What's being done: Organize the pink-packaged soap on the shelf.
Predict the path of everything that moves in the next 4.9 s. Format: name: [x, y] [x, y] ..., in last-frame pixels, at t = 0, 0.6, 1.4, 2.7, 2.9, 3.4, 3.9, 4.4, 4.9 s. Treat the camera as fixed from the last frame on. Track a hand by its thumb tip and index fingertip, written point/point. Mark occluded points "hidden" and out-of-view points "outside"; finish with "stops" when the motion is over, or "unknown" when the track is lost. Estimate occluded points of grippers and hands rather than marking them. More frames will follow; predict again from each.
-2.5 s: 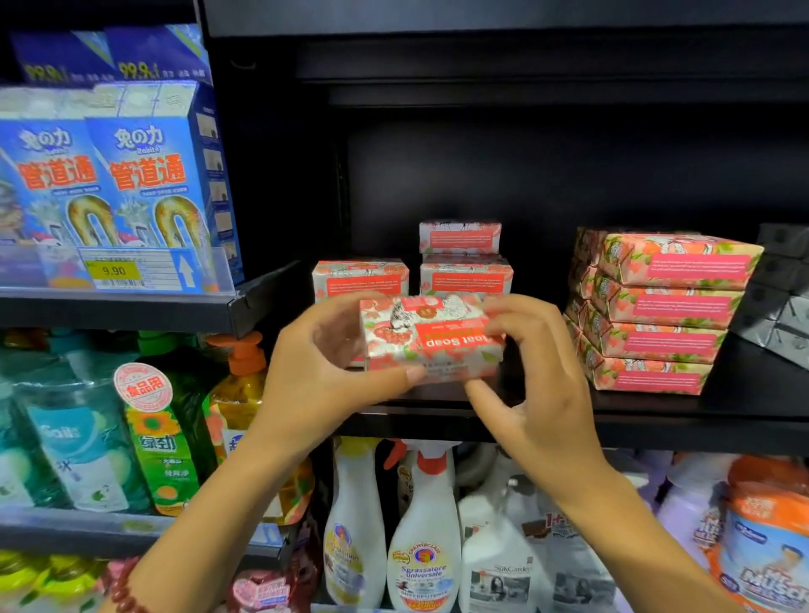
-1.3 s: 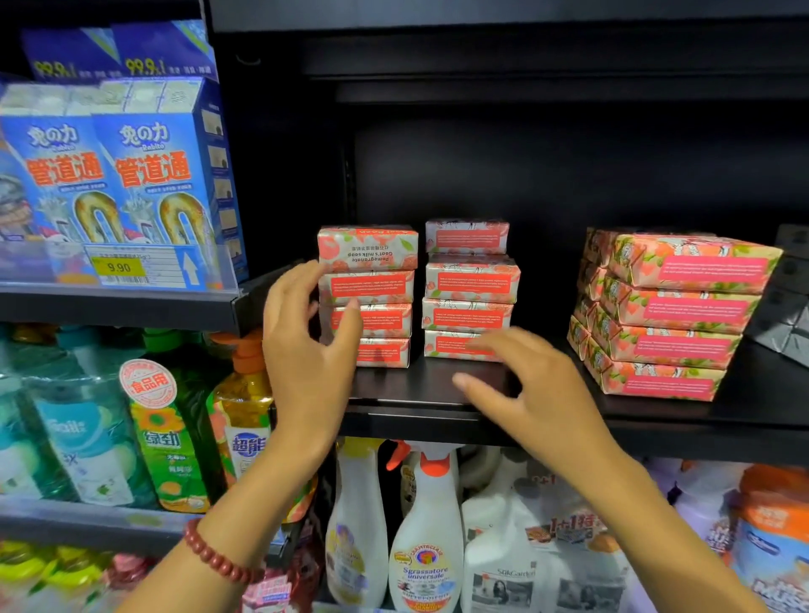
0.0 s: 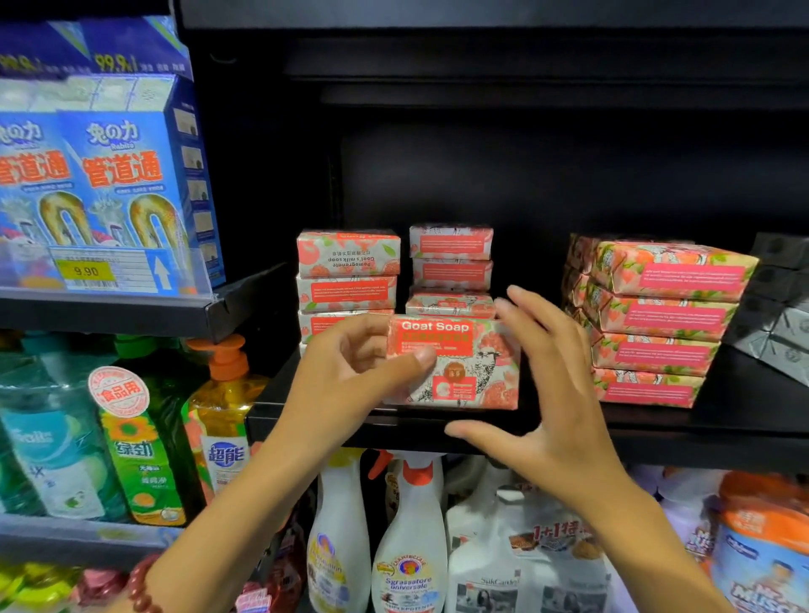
pink goat soap box: [453, 361] [481, 359] [442, 368] [346, 367] [349, 360] [318, 351] stops
pink goat soap box: [450, 305] [450, 305] [450, 305] [450, 305] [450, 305] [450, 305] [447, 323] [446, 337] [456, 359]
left hand: [434, 357]/[423, 335] [447, 396]/[432, 317] [418, 392]/[402, 326] [344, 389]/[339, 359] [350, 378]/[344, 350] [399, 382]/[380, 364] [411, 395]/[403, 387] [424, 341]/[436, 342] [432, 370]/[415, 329]
right hand: [450, 410]/[481, 305] [509, 383]/[508, 342] [450, 381]/[468, 340] [430, 446]/[439, 411] [431, 444]/[440, 410] [450, 342]/[462, 297] [467, 344]/[462, 303] [473, 344]/[468, 323] [473, 372]/[479, 308]

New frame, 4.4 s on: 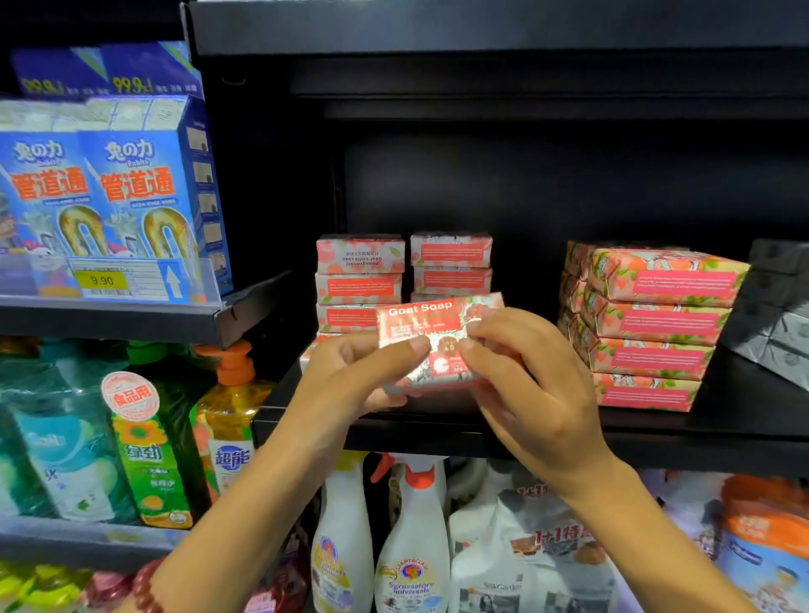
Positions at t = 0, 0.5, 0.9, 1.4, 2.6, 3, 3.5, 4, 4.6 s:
pink goat soap box: [441, 341] [451, 363] [444, 368] [442, 387] [356, 340] [345, 334] stops
pink goat soap box: [437, 353] [437, 353] [437, 353] [437, 353] [437, 353] [437, 353] [437, 353] [451, 376] [438, 378]
left hand: [423, 346]/[435, 347] [431, 375]/[416, 335] [430, 399]/[418, 335] [435, 405]/[427, 338] [368, 359]/[336, 307] [339, 340]/[318, 299] [369, 377]/[356, 357] [409, 402]/[403, 407] [439, 372]/[437, 359]
right hand: [471, 349]/[466, 329] [471, 376]/[476, 315] [479, 376]/[482, 343] [453, 399]/[455, 330] [442, 441]/[444, 403] [446, 445]/[449, 409] [440, 371]/[444, 324] [449, 388]/[457, 335] [434, 414]/[447, 318]

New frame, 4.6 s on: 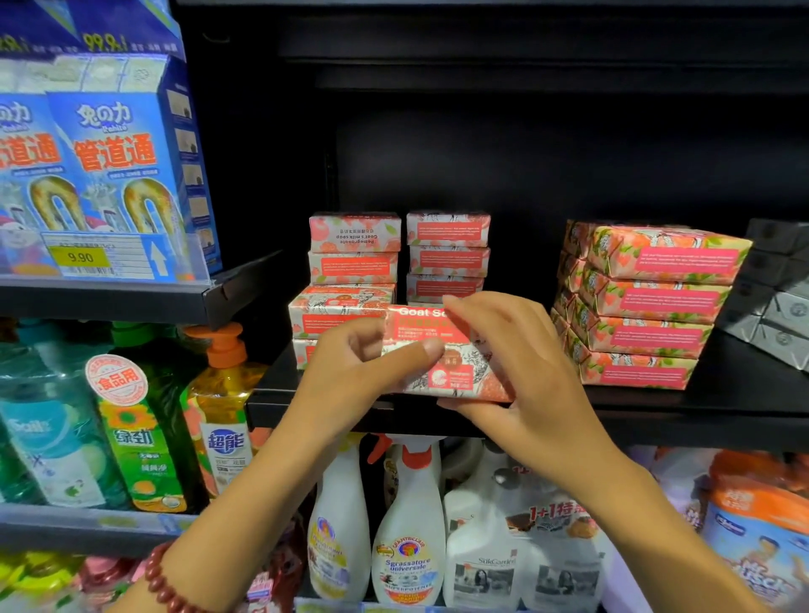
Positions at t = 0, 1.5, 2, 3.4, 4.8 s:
pink goat soap box: [445, 353] [462, 366] [429, 355] [347, 278] [347, 278]
pink goat soap box: [447, 229] [447, 229] [447, 229] [447, 229] [426, 330]
left hand: [440, 351]/[436, 338] [438, 403]/[407, 299] [416, 399]/[384, 319] [416, 370]/[407, 356] [395, 332]/[402, 346]
right hand: [434, 393]/[447, 296] [474, 373]/[486, 332] [474, 369]/[481, 332] [447, 262]/[467, 224] [450, 353]/[478, 276]

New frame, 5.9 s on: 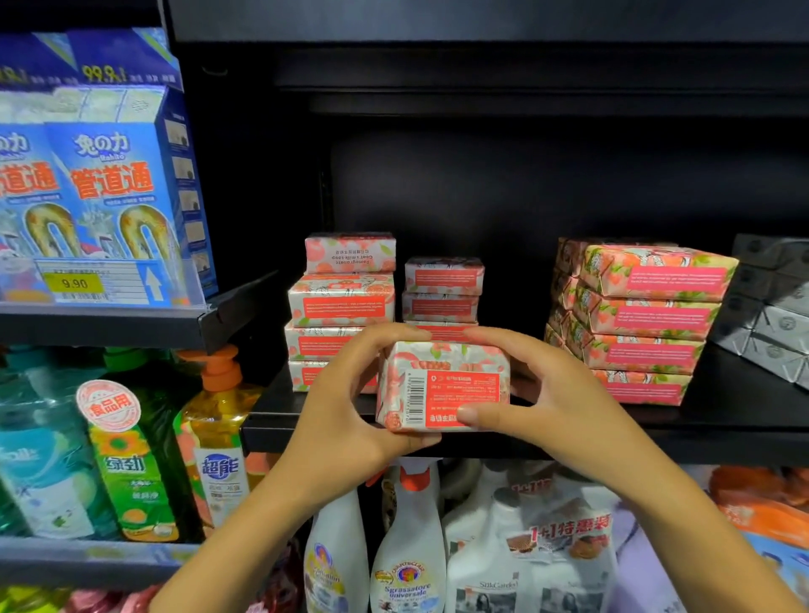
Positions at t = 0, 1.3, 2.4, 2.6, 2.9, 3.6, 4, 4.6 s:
pink goat soap box: [444, 387] [349, 267] stops
pink goat soap box: [444, 276] [444, 276] [444, 276] [446, 281] [458, 305] [450, 370] [469, 380] [460, 385]
left hand: [453, 426]/[427, 331] [346, 282]/[292, 225] [429, 409]/[421, 408] [429, 410]/[421, 409] [428, 396]/[425, 389] [418, 370]/[423, 370] [442, 415]/[414, 333] [447, 417]/[426, 336]
right hand: [456, 415]/[454, 329] [450, 444]/[455, 410] [442, 307]/[451, 273] [461, 299]/[453, 258] [466, 319]/[473, 281] [462, 380]/[485, 300] [486, 389]/[477, 350] [465, 415]/[470, 342]

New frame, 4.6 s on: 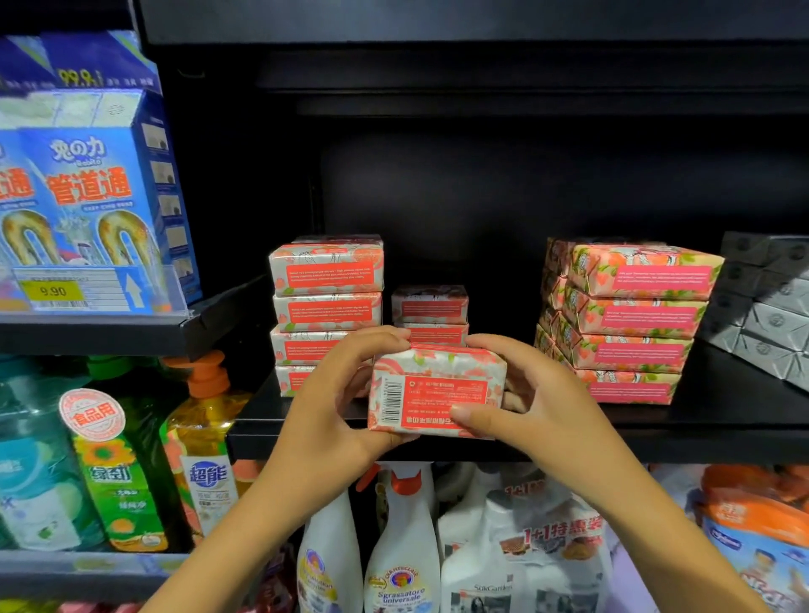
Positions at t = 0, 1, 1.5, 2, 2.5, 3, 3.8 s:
pink goat soap box: [437, 391] [319, 411] [302, 405] [317, 390] [295, 389] stops
pink goat soap box: [430, 305] [430, 305] [430, 305] [430, 305] [430, 305] [425, 309] [443, 370]
left hand: [432, 421]/[411, 339] [317, 443]/[290, 367] [323, 433]/[302, 384] [332, 409]/[316, 374] [383, 410]/[362, 374] [447, 438]/[431, 425] [405, 359]/[418, 381]
right hand: [450, 419]/[456, 345] [409, 448]/[416, 382] [407, 464]/[420, 415] [410, 465]/[421, 418] [427, 363]/[435, 319] [440, 330]/[439, 285] [472, 381]/[469, 348]

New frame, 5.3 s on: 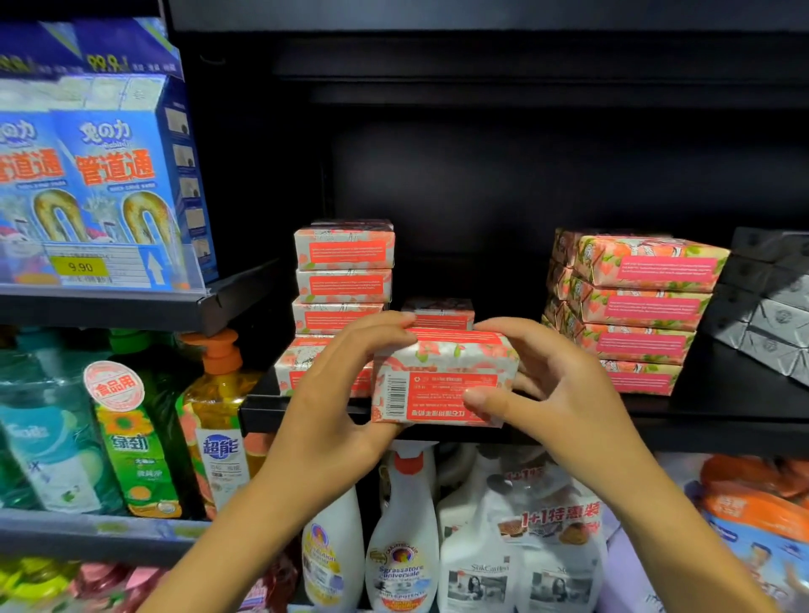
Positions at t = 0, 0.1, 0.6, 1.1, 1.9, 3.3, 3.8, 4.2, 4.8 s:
pink goat soap box: [445, 378] [446, 374] [403, 370] [341, 338] [326, 333] stops
pink goat soap box: [439, 313] [439, 313] [439, 313] [439, 313] [439, 313] [481, 358] [458, 380] [475, 388] [466, 405]
left hand: [430, 405]/[417, 327] [435, 422]/[407, 319] [397, 411]/[366, 330] [341, 359]/[306, 296] [422, 401]/[414, 380] [436, 377]/[418, 338] [437, 403]/[416, 341] [447, 421]/[429, 336] [458, 438]/[448, 353]
right hand: [467, 400]/[470, 327] [459, 399]/[472, 338] [441, 388]/[445, 343] [425, 427]/[432, 393] [425, 353]/[435, 307] [466, 395]/[491, 324] [458, 429]/[484, 308] [497, 406]/[494, 358] [472, 438]/[484, 346]

